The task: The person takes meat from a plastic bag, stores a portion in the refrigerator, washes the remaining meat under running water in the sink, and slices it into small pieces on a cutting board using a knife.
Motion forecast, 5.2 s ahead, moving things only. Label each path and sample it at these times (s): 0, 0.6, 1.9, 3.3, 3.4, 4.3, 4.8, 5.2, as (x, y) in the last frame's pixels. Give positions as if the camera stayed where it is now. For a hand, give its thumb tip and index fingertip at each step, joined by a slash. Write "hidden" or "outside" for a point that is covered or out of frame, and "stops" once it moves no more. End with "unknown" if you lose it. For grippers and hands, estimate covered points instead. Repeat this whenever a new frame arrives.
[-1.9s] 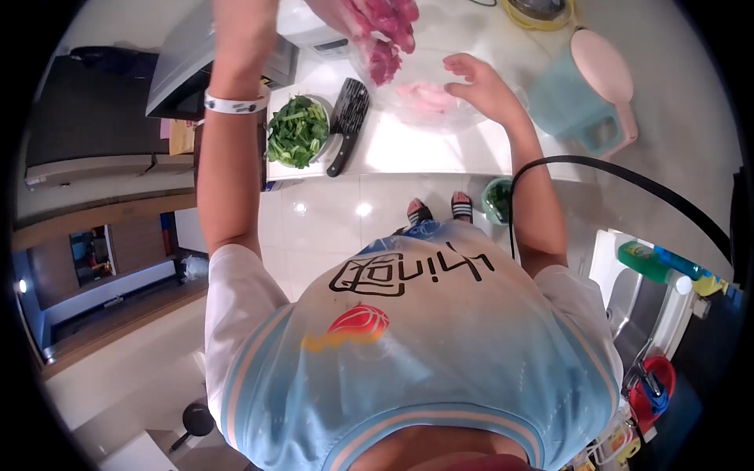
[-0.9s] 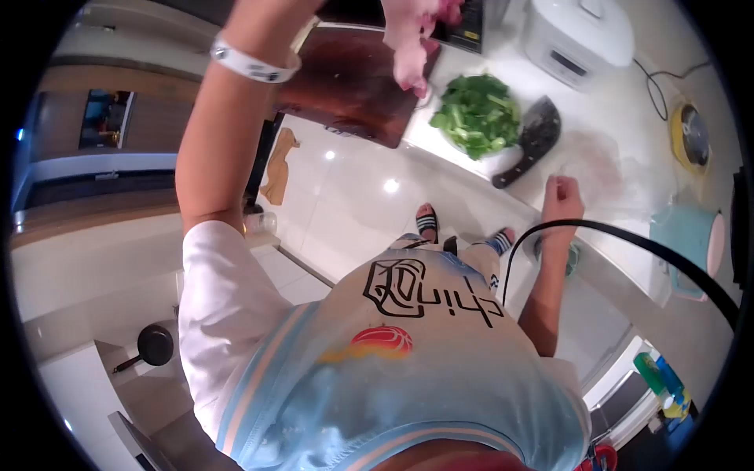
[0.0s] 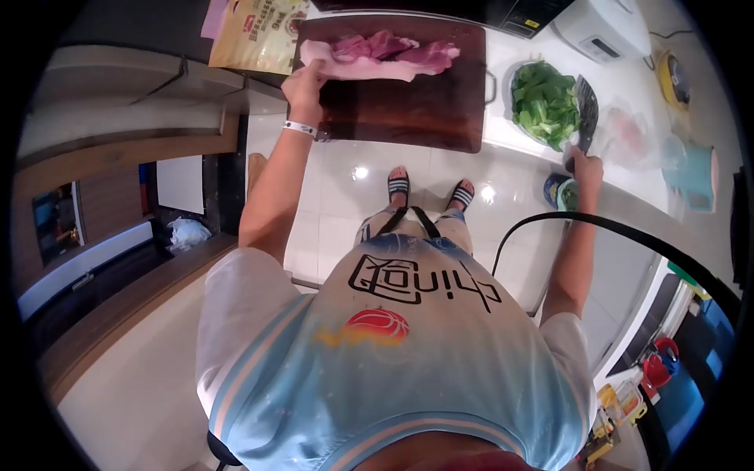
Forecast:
black cleaver: (586, 122) (590, 113) (445, 73) (474, 94) (475, 100) (438, 78) (438, 87) (436, 73)
left hand: (322, 60)/(321, 66) (378, 93)/(369, 78) (428, 80)/(435, 72) (379, 73)/(380, 55) (384, 72)/(386, 56) (418, 78)/(423, 68) stops
right hand: (576, 147)/(583, 163) (571, 149)/(571, 167) (445, 83)/(454, 102) (486, 123)/(473, 151) (491, 138)/(475, 165) (444, 108)/(444, 133) (446, 108)/(441, 129) (442, 90)/(441, 111)

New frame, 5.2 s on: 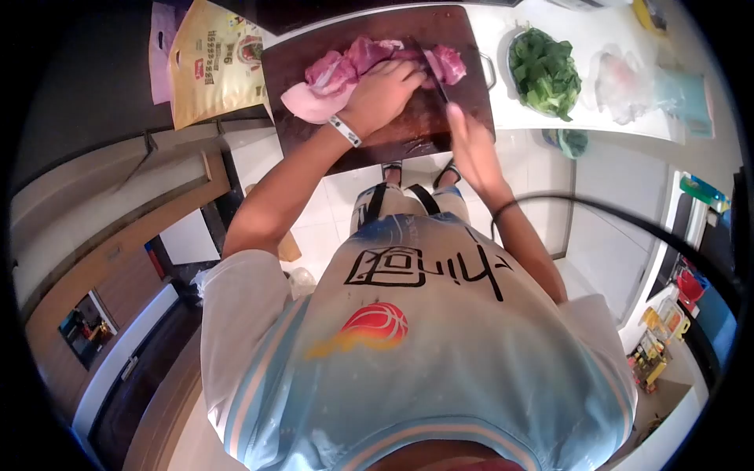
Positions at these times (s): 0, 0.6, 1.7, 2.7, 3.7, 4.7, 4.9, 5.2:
large slab of raw pork: (351, 68) (351, 72) (346, 73) (344, 75) (347, 85) (392, 78) (396, 81) (386, 95)
black cleaver: (434, 75) (423, 56) (438, 85) (434, 78) (436, 107) (454, 96) (477, 101) (530, 101)
left hand: (412, 87)/(420, 75) (406, 91)/(413, 75) (411, 89)/(409, 57) (399, 86)/(386, 78) (313, 90)/(287, 86) (402, 91)/(391, 88) (399, 94)/(399, 85) (374, 87)/(381, 78)
right hand: (452, 100)/(450, 116) (447, 83)/(446, 106) (461, 118)/(458, 136) (461, 107)/(459, 114) (460, 134)/(454, 161) (469, 111)/(451, 146) (484, 113)/(461, 154) (518, 112)/(503, 153)

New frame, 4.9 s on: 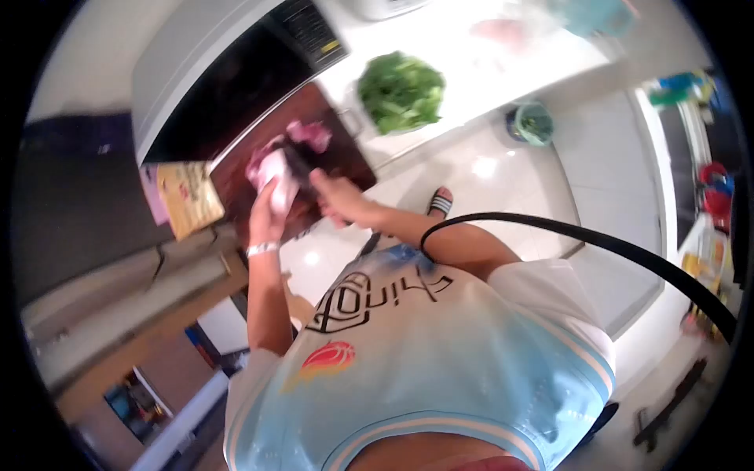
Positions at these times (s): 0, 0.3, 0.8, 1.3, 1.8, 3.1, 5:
large slab of raw pork: (273, 172) (266, 187) (267, 218) (542, 73) (514, 35) (487, 24) (486, 29)
black cleaver: (298, 167) (308, 152) (570, 72) (603, 69) (585, 44) (552, 58) (552, 58)
clear plastic bag: (504, 33) (504, 33) (504, 33) (504, 33) (504, 33) (504, 49) (488, 48)
left hand: (275, 181)/(281, 172) (255, 185)/(263, 175) (265, 208)/(261, 198) (577, 75)/(554, 58) (540, 30)/(518, 19) (509, 12)/(488, 12) (496, 13)/(478, 10)
right hand: (316, 170)/(325, 205) (327, 158)/(344, 191) (581, 103)/(569, 121) (614, 93)/(605, 107) (603, 66)/(605, 87) (529, 40)/(524, 28) (507, 43)/(496, 36)

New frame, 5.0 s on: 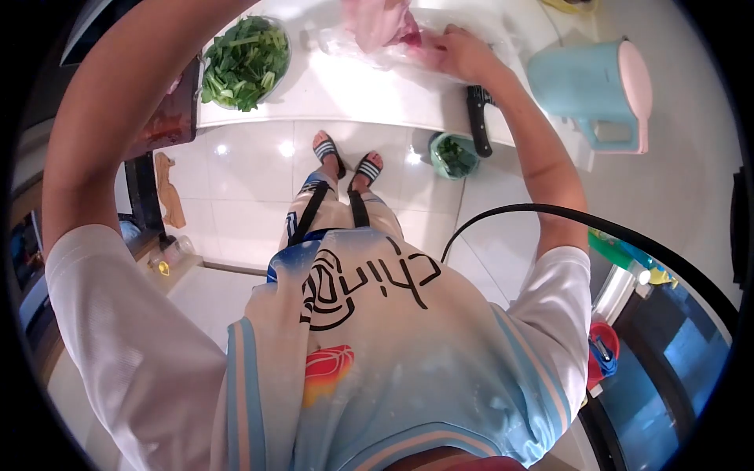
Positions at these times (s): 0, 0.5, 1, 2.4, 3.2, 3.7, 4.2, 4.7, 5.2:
large slab of raw pork: (379, 21) (389, 22) (434, 16) (464, 71) (464, 71) (464, 71) (464, 71) (464, 74) (461, 91)
clear plastic bag: (406, 49) (430, 50) (451, 63) (451, 63) (451, 63) (463, 67) (491, 66) (499, 67) (524, 90)
pale strip of pork fat: (422, 52) (459, 50) (522, 21) (122, 107) (153, 101) stops
left hand: (393, 2)/outside (407, 5)/outside (474, 3)/outside (148, 214)/(151, 210) (391, 107)/(384, 80) (429, 35)/(428, 38) outside (475, 11)/outside (534, 95)/(549, 19)
right hand: (435, 56)/(433, 42) (476, 55)/(491, 55) (548, 21)/(541, 11) (107, 105)/(115, 103) (511, 97)/(527, 96) (493, 78)/(505, 76) (530, 90)/(548, 83) (563, 62)/(556, 75) (586, 113)/(585, 103)

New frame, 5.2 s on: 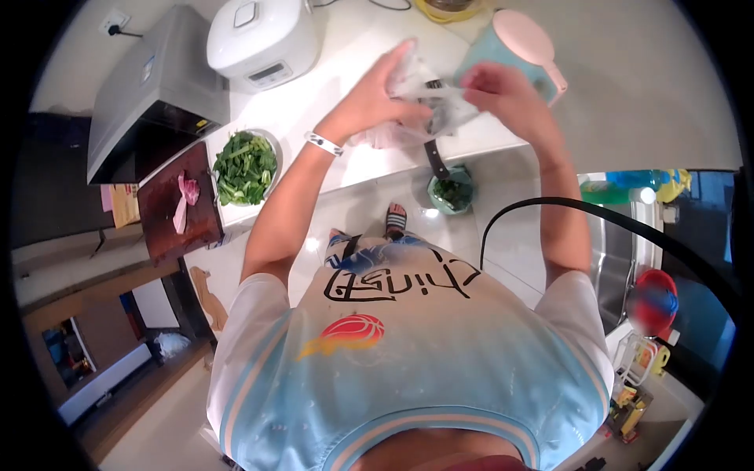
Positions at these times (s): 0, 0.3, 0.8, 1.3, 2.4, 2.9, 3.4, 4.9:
large slab of raw pork: (391, 132) (403, 123) (393, 118) (390, 124) (384, 125) (385, 126) (255, 161) (104, 328)
clear plastic bag: (412, 108) (409, 110) (397, 109) (391, 113) (387, 116) (384, 119) (218, 166) (96, 332)
left hand: (424, 107)/(410, 47) (428, 78)/(435, 79) (403, 63)/(411, 74) (390, 96)/(396, 87) (339, 110)/(336, 111) (313, 130)/(312, 131) (164, 137)/(179, 118) (85, 330)/(87, 330)
right hand: (464, 93)/(462, 88) (428, 62)/(421, 55) (424, 73)/(423, 71) (411, 81)/(403, 74) (434, 78)/(441, 76) (452, 96)/(458, 94) (205, 106)/(193, 100) (91, 254)/(90, 247)

